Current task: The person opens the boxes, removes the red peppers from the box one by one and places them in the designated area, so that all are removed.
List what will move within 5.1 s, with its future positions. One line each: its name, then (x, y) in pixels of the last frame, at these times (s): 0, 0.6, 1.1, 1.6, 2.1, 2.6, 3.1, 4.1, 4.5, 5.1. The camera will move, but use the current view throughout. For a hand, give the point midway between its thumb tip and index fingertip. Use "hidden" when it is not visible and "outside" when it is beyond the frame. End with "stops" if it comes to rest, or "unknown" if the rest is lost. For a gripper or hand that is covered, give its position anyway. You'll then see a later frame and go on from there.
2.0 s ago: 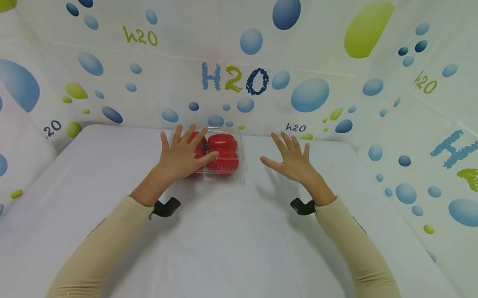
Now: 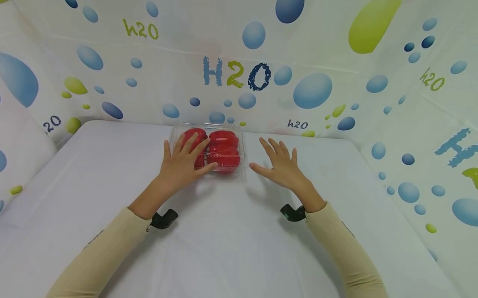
left hand: (204, 154) (202, 156) (202, 158) (202, 158) (201, 157) (202, 156) (202, 155) (197, 154) (194, 153) (188, 153)

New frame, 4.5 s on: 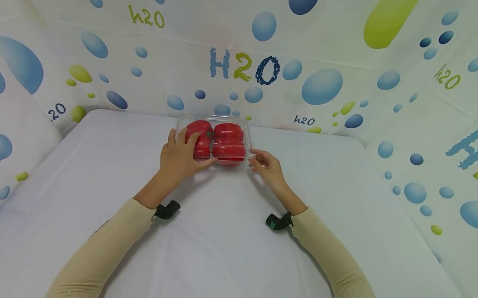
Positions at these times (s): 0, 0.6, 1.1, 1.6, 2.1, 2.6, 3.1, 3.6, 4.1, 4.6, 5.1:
left hand: (199, 147) (193, 147) (194, 146) (189, 146) (187, 145) (187, 146) (183, 147) (181, 147) stops

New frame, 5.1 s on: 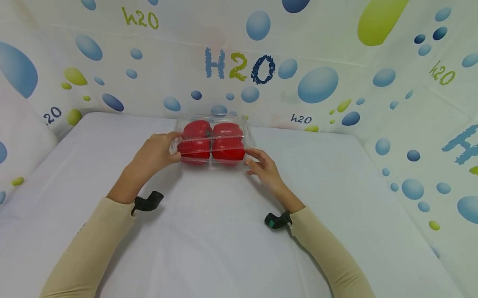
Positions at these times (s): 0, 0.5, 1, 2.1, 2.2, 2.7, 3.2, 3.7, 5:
left hand: (176, 146) (174, 145) (174, 145) (173, 142) (172, 142) (172, 135) (167, 129) (162, 125) (169, 139)

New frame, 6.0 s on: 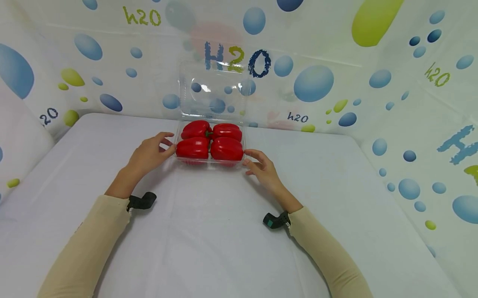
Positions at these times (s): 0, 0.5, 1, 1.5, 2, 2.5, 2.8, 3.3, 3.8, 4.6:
right hand: (240, 156) (240, 155) (241, 155) (241, 154) (245, 150) (242, 149) (237, 148) (232, 147) (228, 146) (222, 148)

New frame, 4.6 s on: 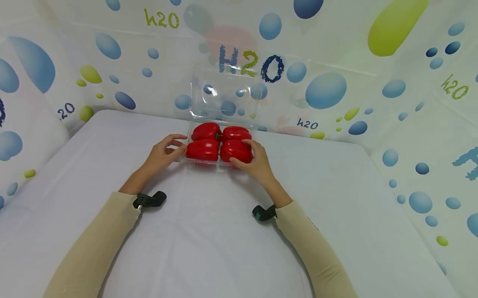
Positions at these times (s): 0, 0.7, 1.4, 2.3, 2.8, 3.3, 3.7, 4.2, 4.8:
red bell pepper: (236, 152) (236, 152) (237, 152) (237, 150) (240, 149) (241, 148) (241, 147) (243, 147) (251, 142)
right hand: (232, 150) (232, 150) (233, 149) (237, 145) (239, 143) (240, 142) (242, 142) (242, 141) (249, 137)

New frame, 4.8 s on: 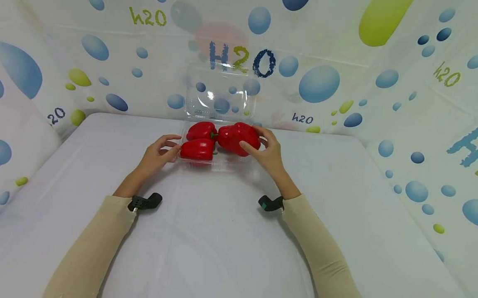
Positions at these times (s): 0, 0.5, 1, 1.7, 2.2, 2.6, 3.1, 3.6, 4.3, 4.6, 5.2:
red bell pepper: (245, 139) (251, 137) (256, 135) (262, 137) (264, 137) (266, 139) (267, 141) (267, 142) (268, 145) stops
right hand: (242, 135) (249, 132) (254, 130) (260, 131) (262, 132) (264, 133) (265, 134) (265, 136) (264, 139) stops

